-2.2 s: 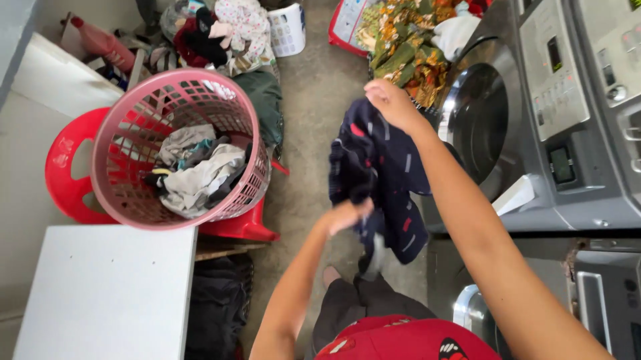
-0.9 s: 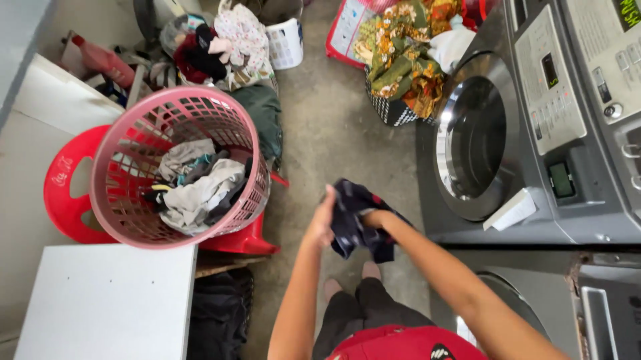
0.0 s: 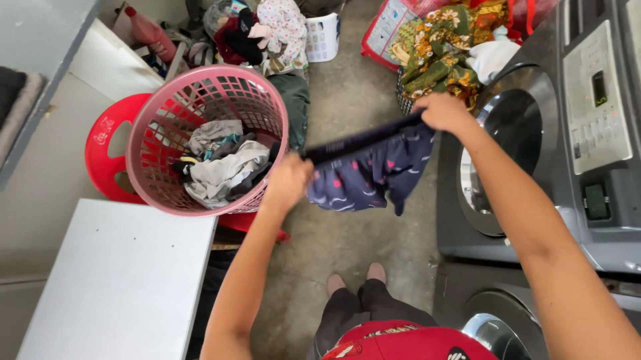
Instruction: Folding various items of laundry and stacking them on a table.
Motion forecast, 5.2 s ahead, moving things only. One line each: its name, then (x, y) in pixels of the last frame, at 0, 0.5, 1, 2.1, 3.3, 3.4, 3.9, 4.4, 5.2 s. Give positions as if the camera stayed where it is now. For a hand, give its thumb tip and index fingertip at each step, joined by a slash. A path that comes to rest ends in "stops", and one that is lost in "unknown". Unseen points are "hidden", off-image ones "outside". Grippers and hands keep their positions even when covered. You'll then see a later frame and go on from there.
navy patterned shorts: (369, 168) (349, 248) (330, 187) (222, 226) (75, 272) (70, 270) (117, 244) (29, 169) outside
left hand: (318, 173)/(306, 171) (307, 228)/(299, 221) (234, 179)/(237, 175) (186, 244)/(152, 242) (101, 323)/(76, 313) (59, 304)/(30, 298) (86, 260)/(74, 282) outside (164, 122)/(157, 120)
right hand: (429, 111)/(413, 105) (397, 190)/(393, 186) (419, 130)/(411, 137) (117, 176)/(143, 166) (134, 283)/(105, 272) (89, 260)/(62, 243) (111, 232)/(111, 198) (65, 131)/(69, 126) (197, 111)/(204, 109)

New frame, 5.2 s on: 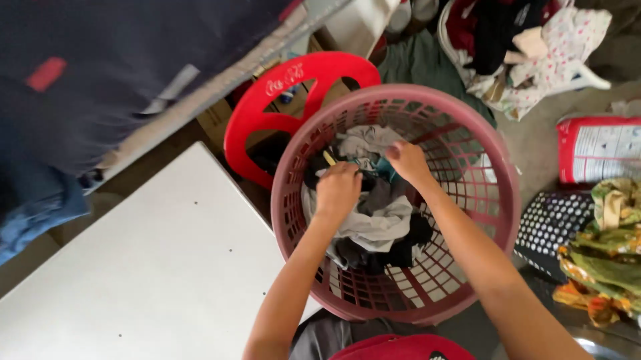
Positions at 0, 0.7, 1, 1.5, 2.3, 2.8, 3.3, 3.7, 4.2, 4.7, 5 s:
white printed shorts: hidden hidden hidden hidden (383, 211) (414, 221) (413, 284) (391, 282) (401, 317) outside (404, 343)
small beige-grey garment: (369, 143) (379, 156) (376, 188) (288, 252) (335, 210) outside stops
light grey shirt: (373, 225) (373, 225) (373, 225) (373, 225) (356, 256) (353, 248) (343, 276) (336, 298) stops
left hand: (356, 174)/(350, 165) (364, 181)/(350, 152) (336, 203)/(337, 188) (248, 228)/(263, 224) (340, 223)/(331, 197) (356, 245)/(352, 202) (392, 283)/(345, 264) (252, 255)/(257, 228) (283, 236)/(277, 207) (283, 260)/(285, 245) (281, 269)/(289, 258)
right hand: (385, 150)/(392, 150) (396, 159)/(385, 163) (423, 184)/(423, 163) (368, 215)/(370, 214) (373, 218)/(384, 213) (422, 231)/(409, 216) outside/(479, 297) (585, 293)/(581, 273) (594, 339)/(588, 326) outside (618, 352)/(604, 342)

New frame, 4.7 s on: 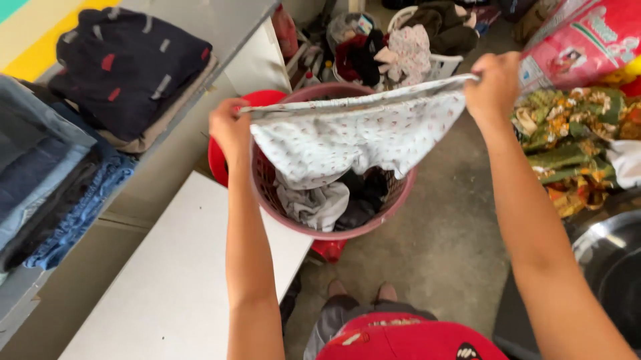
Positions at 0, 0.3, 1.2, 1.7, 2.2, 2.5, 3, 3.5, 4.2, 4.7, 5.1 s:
white printed shorts: (356, 135) (348, 162) (342, 155) (346, 152) (263, 132) (145, 179) (220, 257) (202, 242) (204, 226) (76, 60) (130, 79)
left hand: (254, 121)/(250, 109) (257, 134)/(260, 131) (315, 78)/(324, 90) (317, 140)/(300, 121) (198, 112)/(176, 92) (148, 241)/(121, 222) (176, 287)/(173, 295) (213, 252)/(204, 246) (188, 244)/(190, 252) (51, 104)/(21, 92) (111, 85)/(86, 84)
right hand: (468, 85)/(475, 80) (441, 99)/(433, 100) (327, 87)/(340, 86) (344, 85)/(339, 76) (281, 67)/(274, 54) (225, 168)/(210, 157) (286, 270)/(266, 270) (225, 245)/(210, 236) (227, 203)/(230, 195) (109, 16)/outside (122, 85)/(108, 65)

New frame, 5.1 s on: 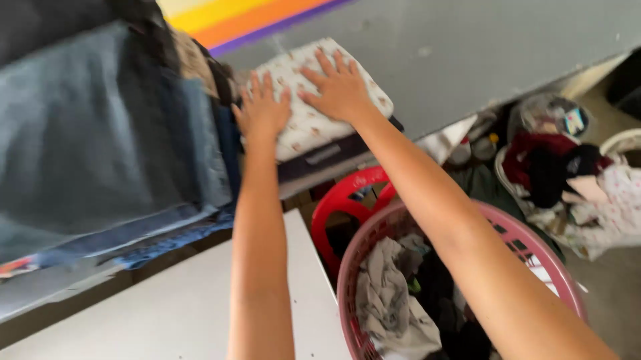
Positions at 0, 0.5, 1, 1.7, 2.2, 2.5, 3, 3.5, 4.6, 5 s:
white printed shorts: (312, 100) (302, 147) stops
light grey shirt: (411, 330) (411, 330) (411, 330) (479, 246) (458, 272) (455, 269) (547, 326) outside outside outside
small turquoise garment: hidden hidden (422, 246) (478, 289) (398, 283) (353, 302) stops
black garment: (446, 300) (446, 300) (443, 295) (530, 319) (482, 351) outside outside outside hidden hidden
left hand: (289, 92)/(265, 74) (379, 199)/(369, 186) (410, 264)/(410, 260) (467, 282)/(458, 281) (415, 290)/(411, 289) (418, 331)/(417, 317) (422, 294)/(416, 280) (452, 328)/(446, 299) outside outside
right hand: (299, 100)/(300, 69) (433, 210)/(434, 210) (427, 271)/(435, 264) (525, 323)/(529, 295) (476, 289)/(488, 278) (477, 304)/(478, 300) (517, 324)/(511, 328) (561, 308)/(535, 311) outside outside

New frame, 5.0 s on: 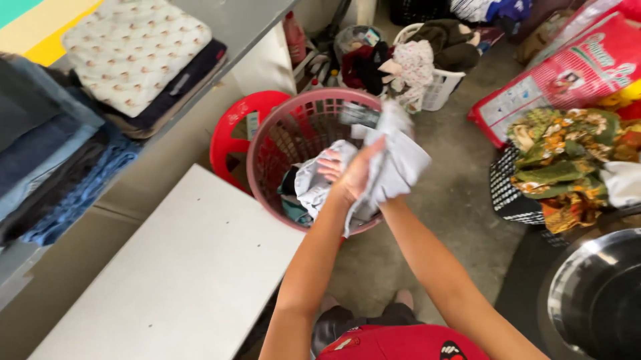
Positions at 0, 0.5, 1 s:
light grey shirt: (371, 168) (417, 152) (372, 113)
left hand: (381, 141)/(398, 143) (332, 135)/(330, 130) (338, 168)/(324, 181)
right hand: (363, 153)/(344, 149) (423, 121)/(406, 119) (392, 62)/(392, 48)

